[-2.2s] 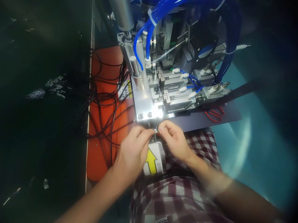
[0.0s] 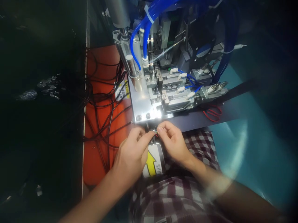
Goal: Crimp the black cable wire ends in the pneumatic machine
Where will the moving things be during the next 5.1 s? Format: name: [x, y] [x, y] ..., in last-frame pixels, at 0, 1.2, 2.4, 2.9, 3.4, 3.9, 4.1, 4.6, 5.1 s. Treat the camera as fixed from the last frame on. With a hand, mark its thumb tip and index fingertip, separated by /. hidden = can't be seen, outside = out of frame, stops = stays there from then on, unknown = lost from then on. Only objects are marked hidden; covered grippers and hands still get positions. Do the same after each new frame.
right hand: [157, 128]/[160, 135] [159, 131]/[158, 135] [159, 134]/[160, 137] [160, 133]/[160, 137] [158, 133]/[160, 137] [160, 135]/[159, 139] [160, 134]/[161, 137] [156, 127]/[157, 132] [160, 125]/[159, 134]

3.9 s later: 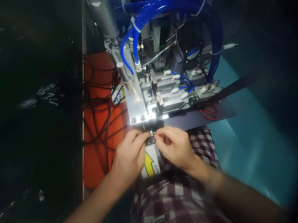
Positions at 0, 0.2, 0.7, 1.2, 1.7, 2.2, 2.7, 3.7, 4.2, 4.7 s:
black cable with stripped wire ends: [150, 135] [150, 135] [148, 135] [150, 135] [148, 135] [149, 134] [149, 134] [131, 143] [126, 141] [116, 120]
left hand: [143, 140]/[150, 135] [142, 141]/[150, 135] [142, 141]/[149, 136] [141, 141]/[149, 135] [138, 142]/[147, 136] [138, 141]/[147, 136] [138, 141]/[147, 136] [118, 148]/[127, 144] [108, 153]/[125, 143] [110, 121]/[120, 119]
right hand: [157, 136]/[156, 140] [157, 135]/[158, 138] [152, 129]/[154, 133] [156, 126]/[156, 135] [154, 129]/[157, 137] [156, 124]/[157, 136] [157, 125]/[158, 136] [153, 131]/[159, 139] [162, 132]/[161, 139] [175, 159]/[175, 164]

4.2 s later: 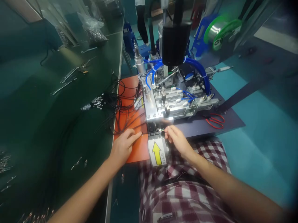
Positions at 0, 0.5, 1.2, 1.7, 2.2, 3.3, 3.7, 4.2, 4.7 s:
black cable with stripped wire ends: [142, 134] [137, 119] hidden hidden hidden hidden hidden hidden hidden
black cable with stripped wire ends: hidden [124, 157] [123, 144] [111, 137] [126, 133] [154, 141] [159, 140] [155, 141] [157, 139]
left hand: [131, 140]/[142, 136] [133, 120]/[139, 119] [118, 141]/[125, 137] [111, 144]/[116, 140] [128, 140]/[131, 136] [153, 142]/[155, 143] [159, 139]/[160, 141] [158, 141]/[158, 142] [156, 138]/[158, 145]
right hand: [168, 128]/[168, 135] [179, 152]/[180, 160] [143, 175]/[140, 178] [111, 140]/[101, 136] [113, 169]/[122, 157] [164, 136]/[165, 140] [166, 135]/[165, 138] [162, 136]/[164, 140] [162, 135]/[160, 135]

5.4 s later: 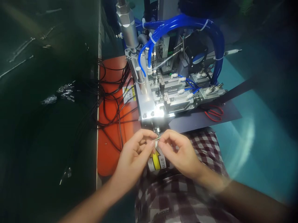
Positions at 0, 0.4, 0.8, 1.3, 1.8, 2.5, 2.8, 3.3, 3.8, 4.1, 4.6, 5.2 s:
black cable with stripped wire ends: [155, 140] [153, 141] [154, 141] [155, 141] [153, 140] [152, 141] [152, 140] [152, 141] [155, 139] [158, 137] [157, 130] [157, 129]
left hand: [156, 142]/[157, 139] [153, 138]/[150, 145] [156, 139]/[152, 146] [157, 140]/[153, 146] [154, 137]/[152, 143] [150, 138]/[151, 144] [151, 138]/[151, 145] [154, 140]/[151, 148] [153, 143]/[155, 142] [152, 143]/[159, 138] [149, 137]/[157, 131] [147, 137]/[156, 131]
right hand: [160, 143]/[162, 149] [159, 147]/[160, 153] [157, 141]/[159, 145] [159, 137]/[160, 141] [154, 140]/[158, 143] [154, 141]/[157, 143] [156, 140]/[158, 143] [155, 140]/[158, 146] [161, 134]/[166, 143] [163, 132]/[167, 140] [160, 126]/[164, 133] [160, 126]/[163, 133]

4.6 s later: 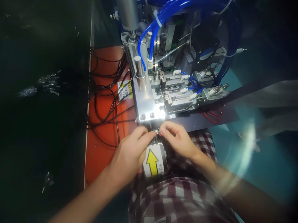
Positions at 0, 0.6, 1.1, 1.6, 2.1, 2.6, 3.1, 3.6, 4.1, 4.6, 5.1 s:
right hand: [160, 129]/[163, 136] [159, 129]/[162, 136] [159, 128]/[163, 137] [160, 129]/[163, 137] [160, 128]/[164, 138] [162, 135]/[162, 139] [162, 132]/[163, 136] [161, 127]/[162, 132] stops

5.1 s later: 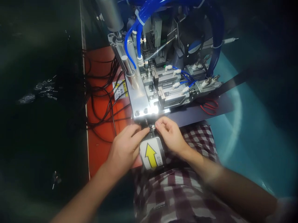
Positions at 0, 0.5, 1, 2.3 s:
black cable with stripped wire ends: [150, 129] [150, 129] [136, 135] [122, 115]
left hand: [140, 136]/[149, 131] [140, 136]/[149, 131] [123, 142]/[129, 139] [111, 115]/[123, 112]
right hand: [155, 123]/[160, 130] [156, 122]/[160, 131] [155, 122]/[160, 131] [178, 154]/[183, 162]

